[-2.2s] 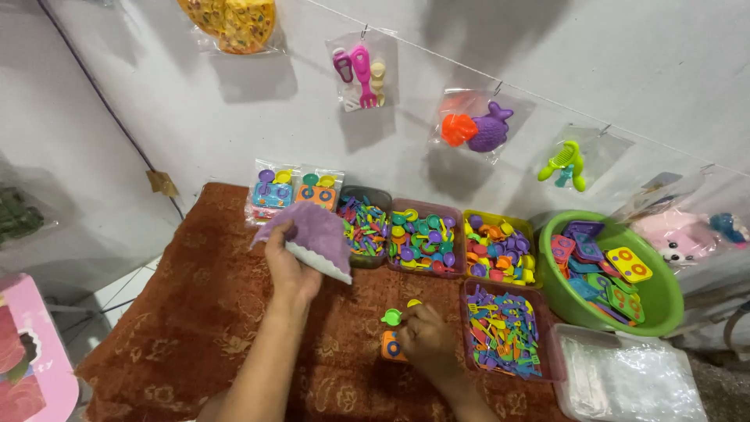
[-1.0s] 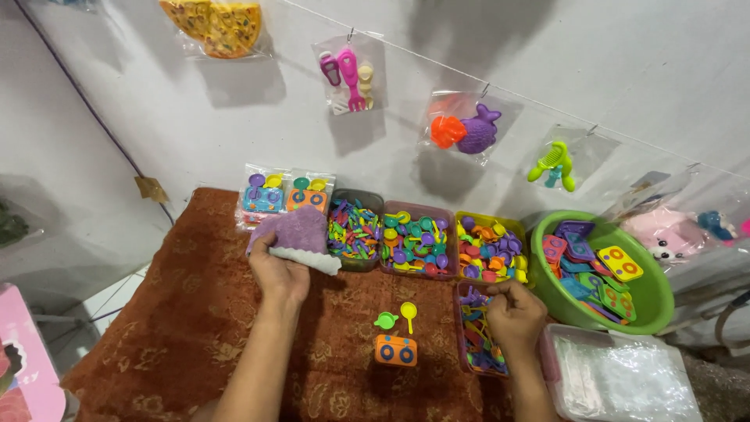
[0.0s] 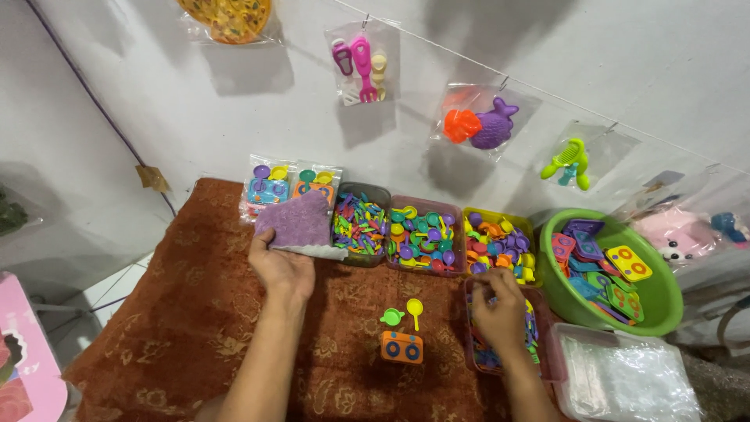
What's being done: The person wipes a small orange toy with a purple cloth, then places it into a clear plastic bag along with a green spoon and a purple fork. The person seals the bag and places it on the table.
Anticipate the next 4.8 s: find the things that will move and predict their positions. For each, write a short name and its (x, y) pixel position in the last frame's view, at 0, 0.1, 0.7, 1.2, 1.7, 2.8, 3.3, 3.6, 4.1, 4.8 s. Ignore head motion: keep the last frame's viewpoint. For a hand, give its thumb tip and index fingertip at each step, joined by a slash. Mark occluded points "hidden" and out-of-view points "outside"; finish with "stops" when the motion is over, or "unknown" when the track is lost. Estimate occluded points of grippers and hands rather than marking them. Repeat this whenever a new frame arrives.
purple cloth: (300, 225) (300, 225) (297, 227) (293, 229) (304, 228) (350, 243) (400, 280) (405, 288) (406, 291) (405, 295)
small purple toy utensil: hidden hidden hidden hidden hidden (369, 222) (408, 291) (411, 300) stops
left hand: (270, 232)/(280, 213) (270, 233)/(281, 212) (257, 230)/(268, 220) (253, 232)/(264, 221) (266, 230)/(271, 221) (325, 230)/(333, 224) (388, 271)/(404, 269) (393, 279)/(408, 277) (394, 284)/(412, 281) (395, 287)/(411, 287)
right hand: (478, 288)/(475, 280) (464, 286)/(460, 278) (363, 234)/(359, 225) (356, 222)/(357, 210) (361, 245)/(366, 240) (375, 233)/(377, 230) (417, 307)/(411, 299) (420, 308)/(414, 299) (425, 306)/(419, 296) (421, 316)/(415, 306)

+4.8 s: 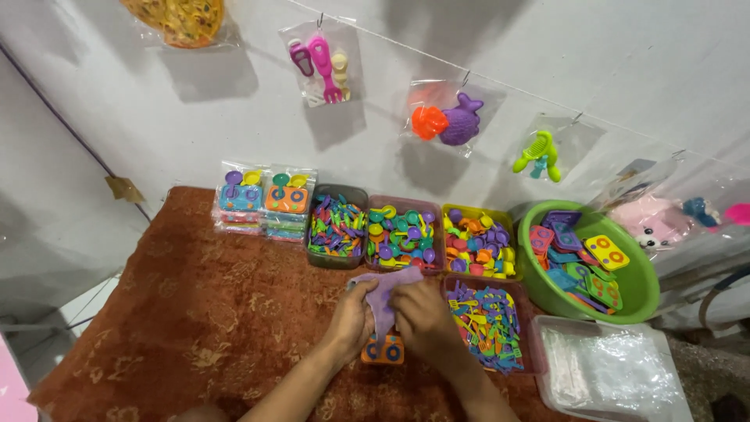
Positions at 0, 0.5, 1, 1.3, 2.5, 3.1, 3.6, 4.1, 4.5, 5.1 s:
small purple toy utensil: (388, 302) hidden hidden hidden (388, 297) (385, 299) (397, 287) hidden hidden hidden
left hand: (371, 285)/(388, 284) (371, 284)/(387, 281) (372, 284)/(385, 284) (369, 285)/(382, 284) (367, 284)/(380, 286) (369, 285)/(377, 287) (370, 283)/(384, 283) (372, 286)/(384, 289) (371, 285)/(381, 290) (370, 286)/(376, 295)
right hand: (396, 312)/(390, 304) (407, 297)/(402, 290) (393, 310)/(386, 304) (398, 309)/(391, 300) (397, 307)/(389, 298) (394, 309)/(386, 302) (404, 299)/(396, 287) (395, 306)/(386, 294) (394, 307)/(385, 293) (403, 298)/(395, 283)

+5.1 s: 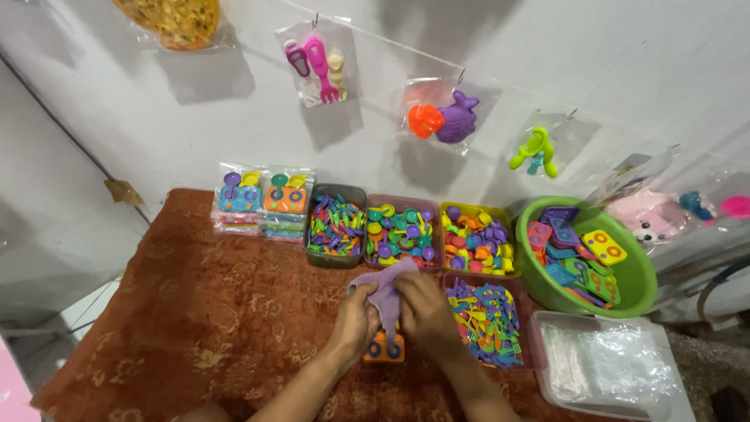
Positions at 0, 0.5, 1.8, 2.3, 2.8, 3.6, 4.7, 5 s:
right hand: (403, 298)/(394, 283) (390, 306)/(382, 292) (400, 300)/(392, 287) (396, 307)/(387, 294) (400, 298)/(393, 286) (394, 309)/(386, 300) (399, 297)/(393, 283) (401, 296)/(397, 281)

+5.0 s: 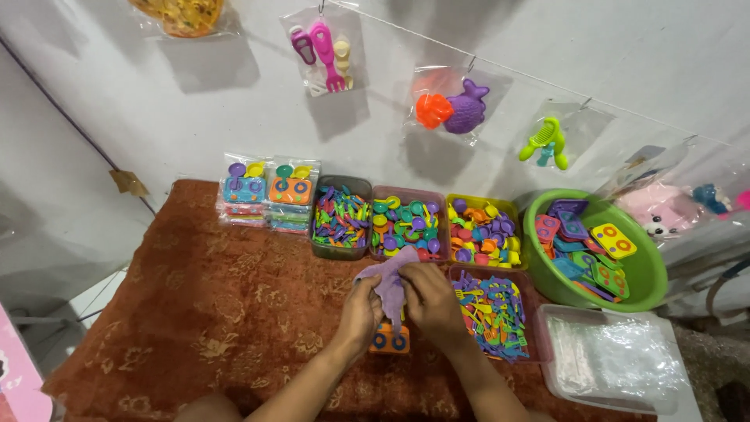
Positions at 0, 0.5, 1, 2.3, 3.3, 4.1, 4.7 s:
purple cloth: (390, 278) (385, 275) (387, 272) (324, 233) (265, 209) (255, 222) (379, 274)
small purple toy utensil: hidden hidden hidden (410, 284) (405, 303) hidden hidden
small green toy utensil: hidden hidden hidden hidden hidden (344, 203) (373, 263)
left hand: (372, 279)/(371, 292) (369, 280)/(375, 288) (371, 280)/(385, 279) (296, 233)/(299, 229) (221, 207)/(237, 194) (212, 219)/(233, 209) (357, 261)/(370, 253)
right hand: (405, 287)/(401, 271) (396, 294)/(390, 281) (393, 300)/(385, 288) (420, 290)/(411, 267) (366, 246)/(365, 243) (342, 206)/(343, 200) (379, 282)/(375, 269)

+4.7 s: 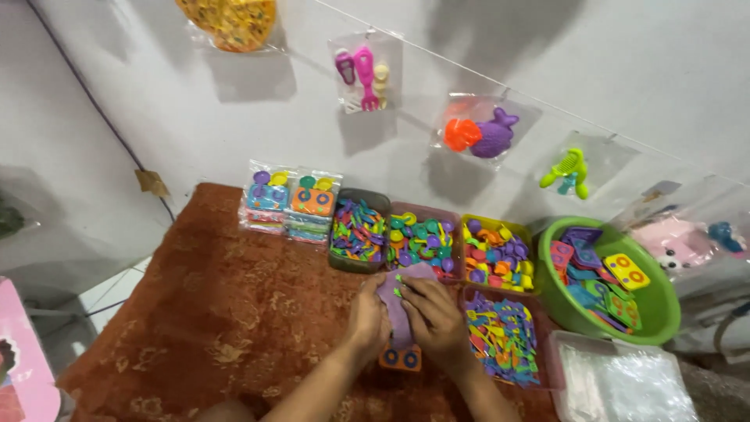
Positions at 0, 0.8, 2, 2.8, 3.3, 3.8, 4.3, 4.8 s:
small green toy utensil: (398, 286) (410, 301) (416, 307) (414, 303) (425, 309) (408, 308) (412, 307) (422, 307)
left hand: (377, 281)/(390, 274) (386, 288)/(401, 284) (388, 293)/(403, 294) (390, 293)/(408, 295) stops
right hand: (403, 305)/(400, 292) (420, 317)/(408, 302) (424, 313)/(416, 300) (423, 317)/(417, 310) (430, 315)/(423, 300) (417, 328)/(407, 312) (420, 326)/(413, 314) (429, 317)/(422, 300)

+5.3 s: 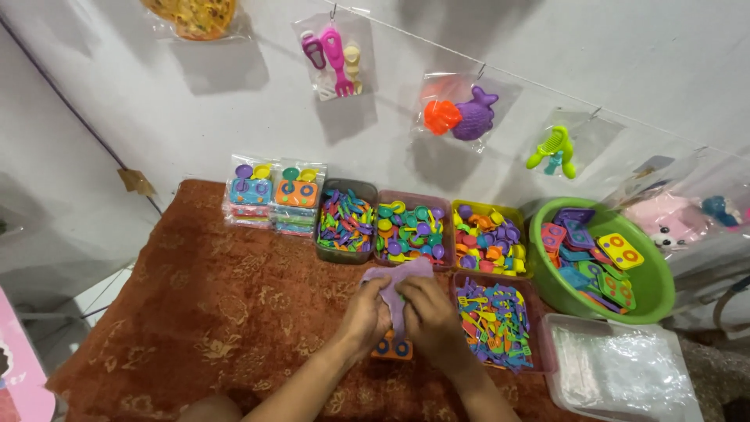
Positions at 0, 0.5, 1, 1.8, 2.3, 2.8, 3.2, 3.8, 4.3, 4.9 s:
small green toy utensil: hidden hidden hidden (409, 276) (404, 280) (395, 286) (392, 285) (404, 276) (393, 284) (412, 284)
left hand: (384, 280)/(396, 275) (385, 285)/(386, 295) (387, 289)/(394, 285) (382, 286)/(389, 283) (381, 285)/(388, 286) (379, 281)/(379, 290) (379, 280)/(392, 281) (377, 282)/(389, 280) (376, 282)/(381, 287) (393, 274)/(375, 296)
right hand: (408, 304)/(399, 287) (413, 301)/(404, 284) (418, 294)/(411, 276) (414, 291)/(410, 280) (410, 296)/(403, 284) (400, 305)/(395, 292) (401, 301)/(394, 290) (412, 290)/(406, 281) (401, 298)/(395, 290) (412, 291)/(413, 273)

